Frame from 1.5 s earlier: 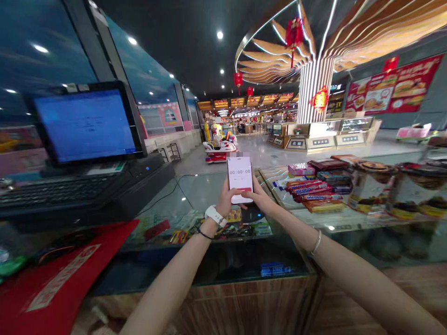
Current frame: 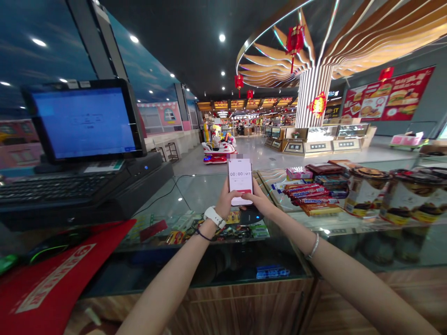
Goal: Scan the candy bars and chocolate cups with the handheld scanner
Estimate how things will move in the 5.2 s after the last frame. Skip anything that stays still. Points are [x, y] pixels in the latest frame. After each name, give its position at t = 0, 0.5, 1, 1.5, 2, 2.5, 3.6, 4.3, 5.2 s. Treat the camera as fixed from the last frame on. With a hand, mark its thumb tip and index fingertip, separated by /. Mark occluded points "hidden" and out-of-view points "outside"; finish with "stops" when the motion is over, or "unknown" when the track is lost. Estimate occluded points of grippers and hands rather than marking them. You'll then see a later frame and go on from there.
smartphone: [240, 181] [241, 181] [240, 182] [202, 194] [102, 252] [87, 275] [91, 263] [86, 263] [91, 250]
left hand: [242, 192]/[239, 175] [242, 193]/[238, 172] [241, 192]/[239, 174] [193, 194]/[203, 185] [94, 256]/[107, 235] [64, 285]/[75, 272] [83, 291]/[82, 272] [74, 290]/[80, 262] [234, 233]/[239, 216]
right hand: [242, 195]/[240, 181] [242, 196]/[240, 180] [240, 196]/[240, 177] [203, 226]/[216, 181] [99, 303]/[115, 231] unknown

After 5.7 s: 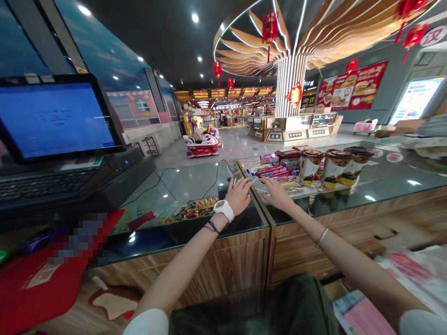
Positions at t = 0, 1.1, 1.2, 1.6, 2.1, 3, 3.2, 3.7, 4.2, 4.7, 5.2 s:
long red candy bar: hidden hidden hidden [271, 169] [272, 168] [225, 166] [216, 165] [217, 174] [220, 173] [222, 173] [217, 173]
left hand: [248, 196]/[255, 184] [273, 180]/[275, 177] [270, 180]/[275, 178] [271, 183]/[272, 180] [260, 177]/[265, 174] [217, 172]/[217, 164] [210, 171]/[211, 165] [212, 177]/[215, 172] [214, 178]/[216, 173] [216, 179]/[217, 173] [212, 178]/[213, 173]
right hand: [264, 193]/[258, 180] [282, 179]/[278, 173] [283, 178]/[277, 173] [286, 177]/[280, 172] [284, 177]/[280, 169] [238, 166]/[233, 161] [225, 167]/[220, 162] [226, 174]/[221, 169] [228, 173]/[223, 171] [227, 174]/[225, 173] [230, 175]/[225, 166]

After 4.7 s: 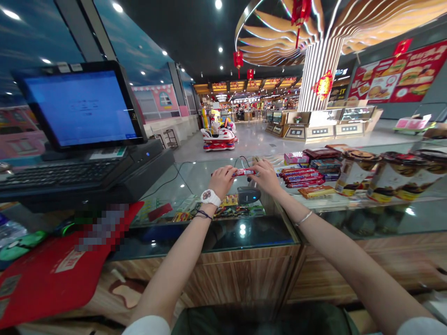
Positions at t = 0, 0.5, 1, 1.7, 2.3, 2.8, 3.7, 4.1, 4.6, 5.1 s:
long red candy bar: [242, 171] [237, 170] [231, 171] [222, 168] [222, 170] [217, 170] [218, 170] [219, 170] [222, 171] [225, 171]
black handheld barcode scanner: [249, 195] [249, 195] [249, 194] [244, 181] [253, 157] [240, 171] [240, 171] [238, 182] [247, 189] [252, 190]
left hand: [235, 177]/[237, 171] [231, 175]/[232, 170] [226, 175]/[228, 171] [219, 174]/[220, 168] [218, 175]/[219, 170] [215, 176]/[216, 170] [215, 176]/[216, 170] [216, 175]/[217, 171] [219, 175]/[220, 171] [221, 177]/[223, 172]
right hand: [248, 172]/[246, 171] [251, 173]/[247, 164] [260, 191]/[242, 186] [253, 182]/[240, 172] [253, 168]/[252, 167] [243, 181]/[246, 182] [243, 182]/[242, 177] [247, 190]/[238, 181] [258, 188]/[242, 184] [262, 188]/[247, 186]

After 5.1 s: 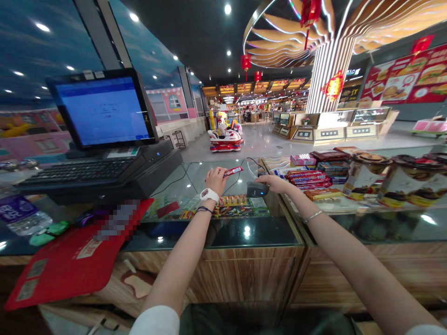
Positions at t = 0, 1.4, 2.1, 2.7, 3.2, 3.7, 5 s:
long red candy bar: [230, 171] [225, 178] [181, 186] [180, 195] [178, 191] [168, 185] [168, 185]
left hand: [227, 176]/[228, 172] [216, 186]/[219, 180] [174, 192]/[177, 189] [176, 202]/[179, 199] [182, 200]/[179, 196] [177, 197]/[174, 190] [225, 192]/[224, 180]
right hand: [267, 188]/[252, 186] [241, 177]/[236, 174] [196, 191]/[190, 186] [195, 198]/[189, 193] [192, 200]/[188, 196] [184, 203]/[187, 196] [232, 194]/[226, 179]

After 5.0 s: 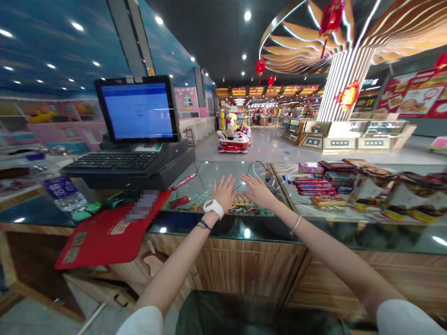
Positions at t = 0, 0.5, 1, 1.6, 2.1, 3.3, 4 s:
long red candy bar: hidden hidden hidden [309, 176] [311, 177] [263, 169] [264, 171]
left hand: [237, 190]/[236, 179] [283, 192]/[283, 182] [305, 189]/[305, 180] [303, 186]/[304, 180] [300, 184]/[302, 182] [256, 172]/[260, 167] [256, 174]/[261, 167]
right hand: [243, 192]/[238, 178] [290, 192]/[285, 179] [315, 184]/[310, 175] [322, 184]/[315, 175] [323, 185]/[314, 181] [267, 172]/[263, 170] [272, 173]/[267, 168]

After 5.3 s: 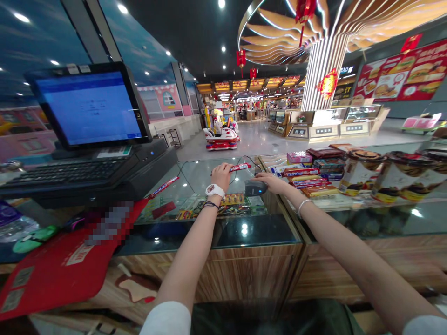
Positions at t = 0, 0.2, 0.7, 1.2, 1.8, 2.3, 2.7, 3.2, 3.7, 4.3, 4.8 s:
long red candy bar: [238, 167] [236, 168] [234, 168] [231, 166] [227, 165] [223, 167] [223, 167] [224, 168] [225, 168] [227, 168] [231, 167]
black handheld barcode scanner: [256, 188] [253, 188] [255, 163] [266, 153] [252, 165] [251, 166] [250, 166] [249, 163] [249, 178] [255, 187] [256, 189]
left hand: [230, 172]/[234, 167] [230, 172]/[233, 167] [228, 173]/[232, 167] [225, 172]/[228, 166] [222, 171]/[224, 165] [218, 174]/[221, 169] [218, 174]/[221, 168] [219, 173]/[221, 168] [220, 173]/[223, 168] [222, 174]/[224, 169] [225, 174]/[227, 169]
right hand: [266, 186]/[249, 181] [265, 187]/[248, 182] [254, 176]/[253, 164] [263, 162]/[265, 161] [250, 171]/[257, 174] [248, 173]/[256, 176] [247, 174]/[256, 176] [252, 176]/[251, 169] [257, 184]/[246, 173] [263, 188]/[250, 183] [264, 189]/[250, 185]

